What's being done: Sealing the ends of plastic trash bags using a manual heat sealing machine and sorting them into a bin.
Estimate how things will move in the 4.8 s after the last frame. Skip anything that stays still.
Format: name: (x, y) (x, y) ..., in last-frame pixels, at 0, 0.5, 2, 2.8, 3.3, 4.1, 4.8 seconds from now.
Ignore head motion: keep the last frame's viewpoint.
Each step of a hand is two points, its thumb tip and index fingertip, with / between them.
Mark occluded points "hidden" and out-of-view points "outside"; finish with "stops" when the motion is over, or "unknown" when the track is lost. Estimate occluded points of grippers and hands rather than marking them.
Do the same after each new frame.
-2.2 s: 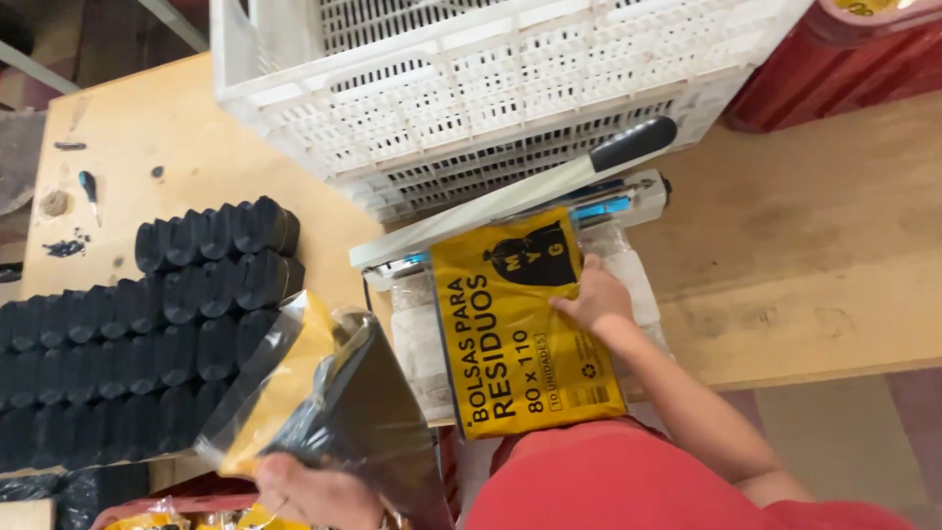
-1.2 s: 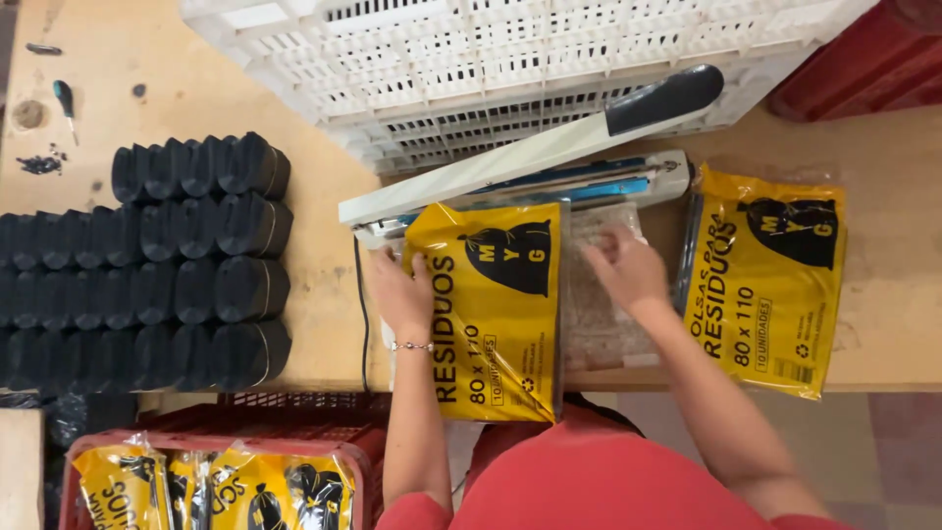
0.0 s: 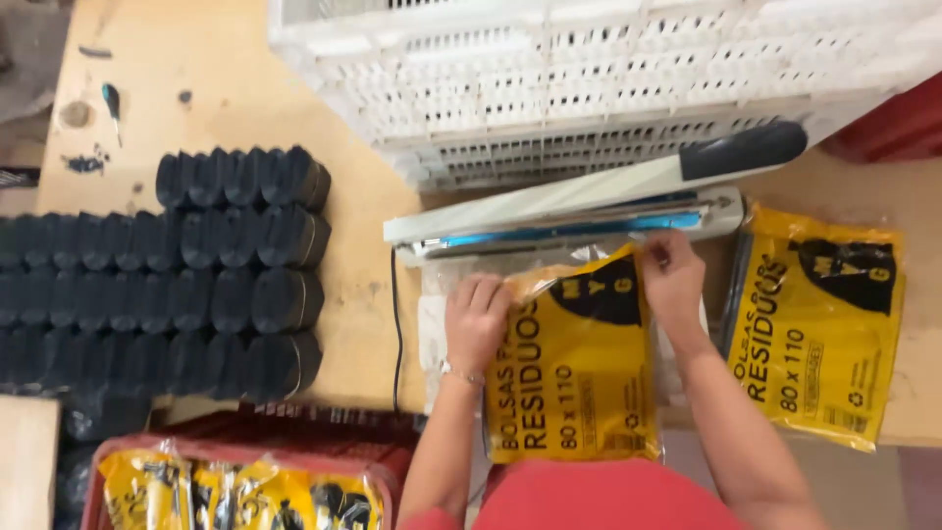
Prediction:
heat sealer lever with black grip: (595, 190) (595, 190) (595, 190) (595, 190) (565, 206) stops
yellow trash bag pack: (571, 356) (577, 360) (567, 344) (567, 340) (564, 340) (555, 331) (552, 322)
left hand: (507, 288)/(509, 290) (501, 286)/(495, 280) (475, 260)/(468, 260) (469, 251)/(468, 240) (468, 249)/(462, 251) (517, 396)/(476, 377) (280, 454)/(286, 461)
right hand: (646, 250)/(647, 245) (646, 253)/(650, 246) (634, 242)/(646, 240) (645, 224)/(648, 209) (549, 178)/(575, 186) (544, 206)/(575, 184) unknown

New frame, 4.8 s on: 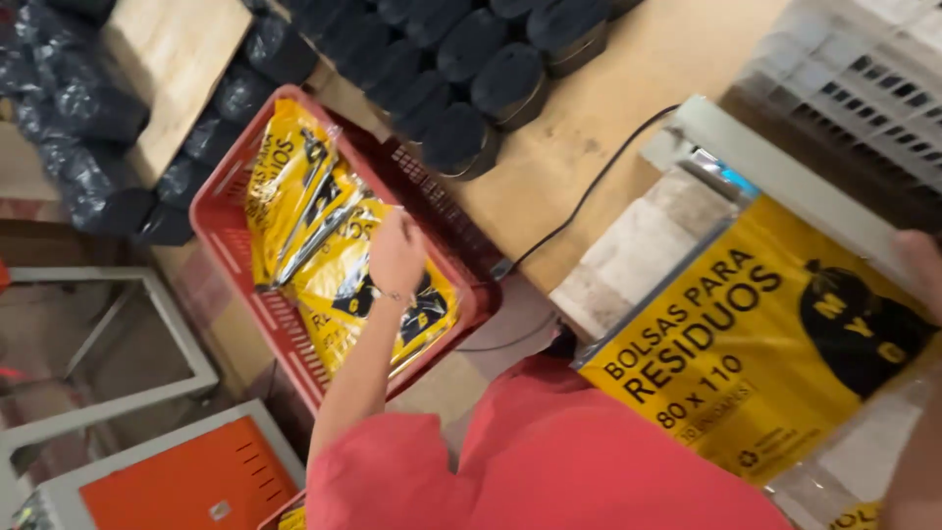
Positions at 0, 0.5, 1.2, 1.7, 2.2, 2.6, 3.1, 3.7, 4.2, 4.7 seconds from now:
heat sealer lever with black grip: (863, 246) (860, 239) (904, 255) outside stops
yellow trash bag pack: (765, 346) (765, 346) (765, 346) (747, 346) (926, 519) outside stops
yellow trash bag pack: hidden hidden (368, 256) (461, 283) (668, 344) (725, 364) (719, 352) (735, 347) stops
left hand: (414, 224)/(412, 233) (379, 226)/(377, 199) (328, 219)/(347, 205) unknown

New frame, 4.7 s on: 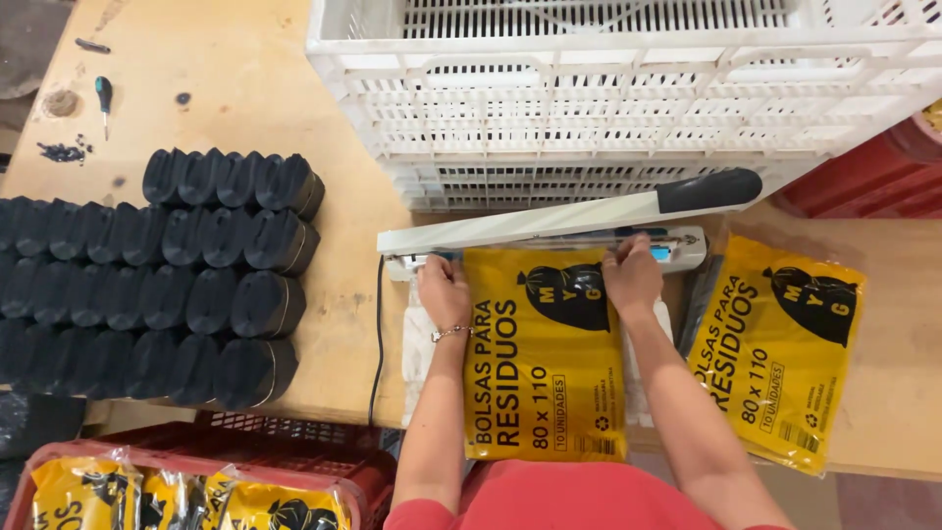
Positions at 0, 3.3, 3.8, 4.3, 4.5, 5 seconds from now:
heat sealer lever with black grip: (568, 218) (555, 247) (563, 224) stops
yellow trash bag pack: (545, 353) (538, 360) (532, 352) (738, 352) (764, 349) (764, 349)
yellow trash bag pack: hidden hidden hidden (432, 404) (496, 398) (517, 360)
right hand: (607, 256)/(622, 254) (544, 224)/(546, 229) (560, 328)/(585, 316) (782, 341)/(804, 346) (676, 372)/(701, 314) (588, 295)/(590, 295)

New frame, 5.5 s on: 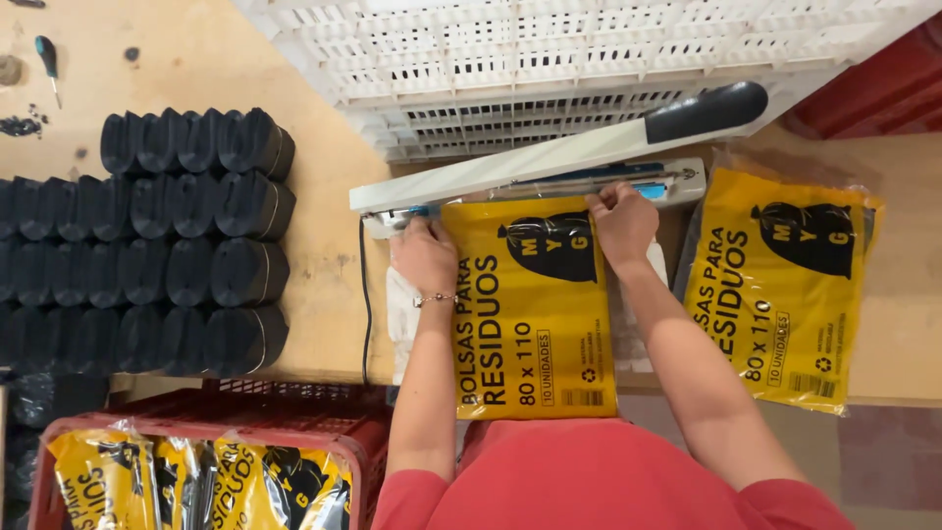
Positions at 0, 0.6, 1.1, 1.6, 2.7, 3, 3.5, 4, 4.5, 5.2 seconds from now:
heat sealer lever with black grip: (558, 155) (558, 155) (542, 179) (535, 186) (526, 170) (524, 166) (541, 163) (557, 152) stops
yellow trash bag pack: (530, 306) (536, 302) (537, 305) (534, 307) (534, 284) (534, 284) (534, 284) (527, 288) (739, 282) (769, 277)
yellow trash bag pack: hidden hidden hidden hidden hidden hidden (239, 508) (274, 414) (470, 331) (531, 305)
left hand: (435, 226)/(430, 229) (434, 220)/(430, 226) (433, 217)/(428, 224) (464, 248)/(441, 245) (251, 431)/(229, 418) (229, 458)/(227, 448) (196, 520)/(176, 478) (195, 447)/(161, 438) (384, 395)/(359, 363) (454, 237)/(441, 239)
right hand: (585, 202)/(599, 205) (580, 197)/(600, 201) (525, 147)/(545, 146) (529, 158)/(554, 165) unknown

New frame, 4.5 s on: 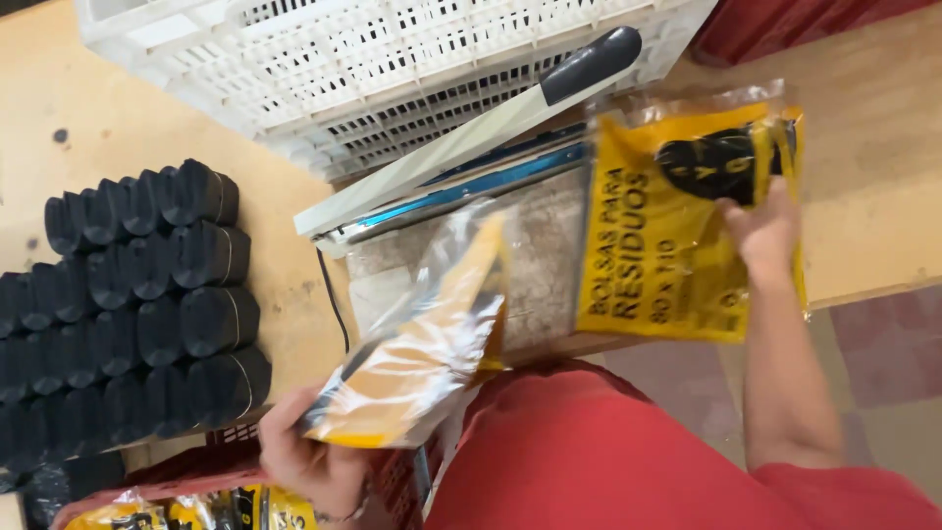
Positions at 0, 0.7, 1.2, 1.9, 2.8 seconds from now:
heat sealer lever with black grip: (471, 138) (471, 138) (471, 138) (471, 138) (460, 169)
yellow trash bag pack: (689, 221) (714, 208) stops
yellow trash bag pack: (419, 336) (494, 291) (489, 281) (491, 278) (486, 287)
left hand: (342, 421)/(314, 396) (405, 245)/(394, 250) (387, 226)/(385, 229) (381, 224)/(375, 235) (388, 220)/(384, 233)
right hand: (715, 198)/(750, 197) (536, 200)/(544, 195) (542, 167)/(548, 163) (532, 156)/(528, 155) (441, 140)/(473, 149)

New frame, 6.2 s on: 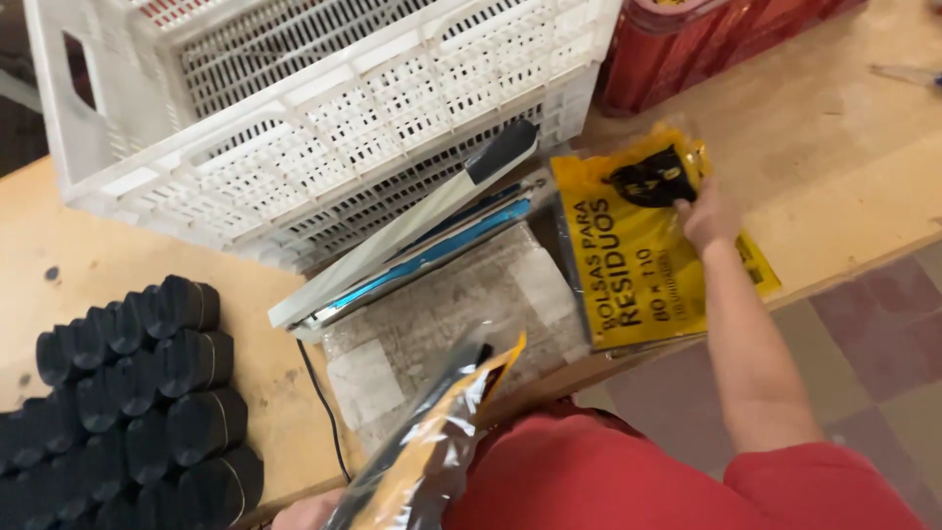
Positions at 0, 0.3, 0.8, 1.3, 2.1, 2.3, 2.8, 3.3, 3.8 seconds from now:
yellow trash bag pack: hidden (457, 389) (462, 350) (461, 349) (467, 345) (471, 342) stops
right hand: (666, 201)/(696, 182) (534, 352)/(496, 303) (484, 238)/(491, 240) (474, 257)/(486, 249) (491, 230)/(495, 227) (489, 225)/(494, 221) (491, 228)/(494, 223) (482, 217)/(490, 217) (377, 204)/(391, 202)

